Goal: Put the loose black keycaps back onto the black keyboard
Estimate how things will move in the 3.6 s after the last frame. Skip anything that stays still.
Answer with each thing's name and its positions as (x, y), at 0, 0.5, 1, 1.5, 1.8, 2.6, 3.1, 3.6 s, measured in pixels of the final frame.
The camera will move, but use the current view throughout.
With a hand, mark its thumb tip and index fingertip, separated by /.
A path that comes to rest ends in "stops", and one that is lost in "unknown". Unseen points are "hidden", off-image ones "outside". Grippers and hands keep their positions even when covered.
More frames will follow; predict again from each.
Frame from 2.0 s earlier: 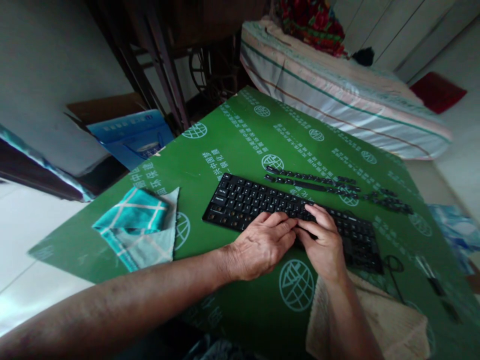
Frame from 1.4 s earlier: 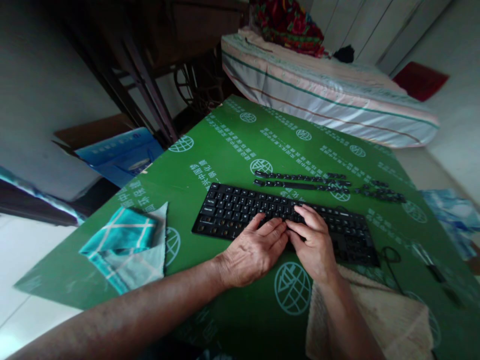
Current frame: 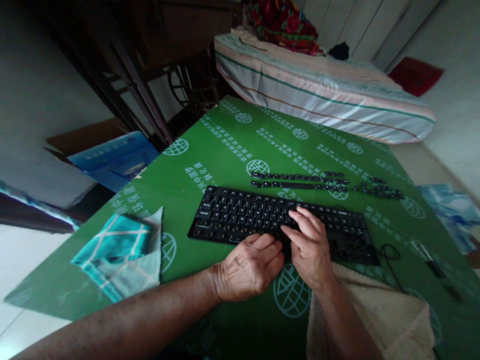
left hand: (279, 263)/(279, 261) (280, 263)/(278, 263) (280, 268)/(281, 267) (279, 264)/(281, 265) (279, 261)/(283, 263) (278, 263)/(282, 264) (278, 265)/(285, 263) (283, 251)/(287, 238)
right hand: (295, 232)/(280, 229) (295, 233)/(280, 230) (308, 229)/(291, 221) (294, 231)/(279, 226) (292, 231)/(278, 226) (312, 225)/(298, 216) stops

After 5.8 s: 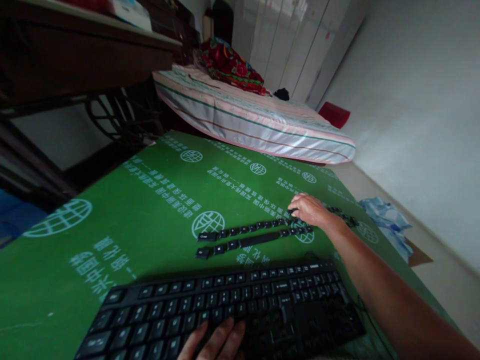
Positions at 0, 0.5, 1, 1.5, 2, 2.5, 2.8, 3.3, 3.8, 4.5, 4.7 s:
black keycap: (291, 211) (290, 210) (292, 208) (276, 313) (268, 323) (265, 323) (265, 325) (265, 327) hidden hidden hidden
right hand: (293, 214)/(288, 213) (290, 214)/(288, 213) (290, 214)/(289, 214) (280, 317)/(276, 319) (272, 329)/(268, 337) (270, 328)/(266, 335) (270, 330)/(264, 335) (270, 331)/(264, 336) (267, 350)/(257, 331) (266, 353)/(258, 328) (272, 351)/(264, 332)

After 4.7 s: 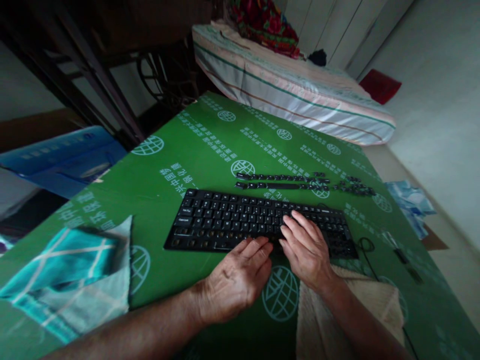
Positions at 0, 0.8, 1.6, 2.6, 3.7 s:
left hand: (266, 271)/(269, 266) (265, 271)/(268, 267) (265, 271)/(269, 265) (259, 268)/(275, 259) (259, 262)/(276, 252)
right hand: (282, 242)/(278, 230) (285, 240)/(282, 230) (279, 244)/(277, 233) (302, 231)/(294, 217) (319, 222)/(313, 210)

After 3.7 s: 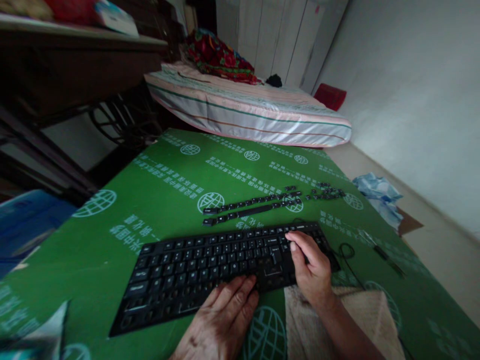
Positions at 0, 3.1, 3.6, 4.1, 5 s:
black keycap: (289, 188) hidden (284, 195) (277, 222) (249, 336)
right hand: (296, 247)/(286, 237) (287, 188)/(284, 192) (277, 198)/(267, 191) (253, 317)/(229, 298) (258, 339)/(247, 332)

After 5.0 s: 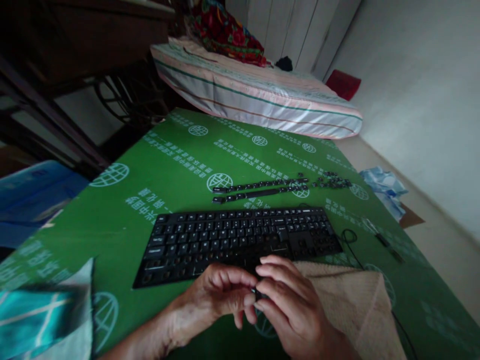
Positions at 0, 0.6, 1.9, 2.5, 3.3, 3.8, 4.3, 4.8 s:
black keycap: (257, 294) (273, 238) (269, 240) hidden hidden (274, 229) stops
left hand: (258, 298)/(266, 297) (269, 347)/(273, 335) (266, 284)/(271, 256) (267, 284)/(275, 253) (271, 279)/(275, 249) (271, 277)/(275, 253) (268, 293)/(274, 279) (273, 275)/(275, 250)
right hand: (265, 297)/(255, 291) (276, 239)/(272, 239) (272, 240)/(267, 241) (274, 236)/(268, 242) (273, 238)/(268, 243) (294, 222)/(287, 221) stops

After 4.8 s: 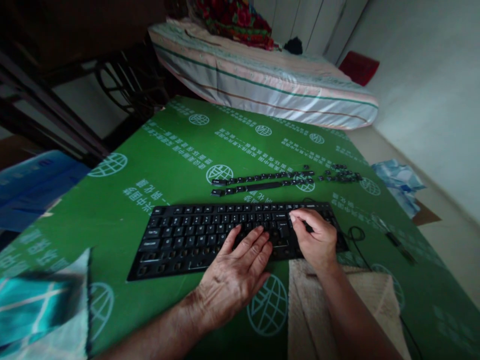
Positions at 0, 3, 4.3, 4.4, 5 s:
black keycap: (306, 167) (287, 186) (261, 283) (266, 272) (276, 233)
left hand: (271, 273)/(274, 247) (249, 266)/(263, 256) (265, 281)/(263, 287) (263, 281)/(263, 286) (259, 295)/(261, 303)
right hand: (297, 218)/(289, 216) (287, 188)/(282, 183) (267, 284)/(258, 280) (273, 270)/(265, 265) (278, 236)/(274, 238)

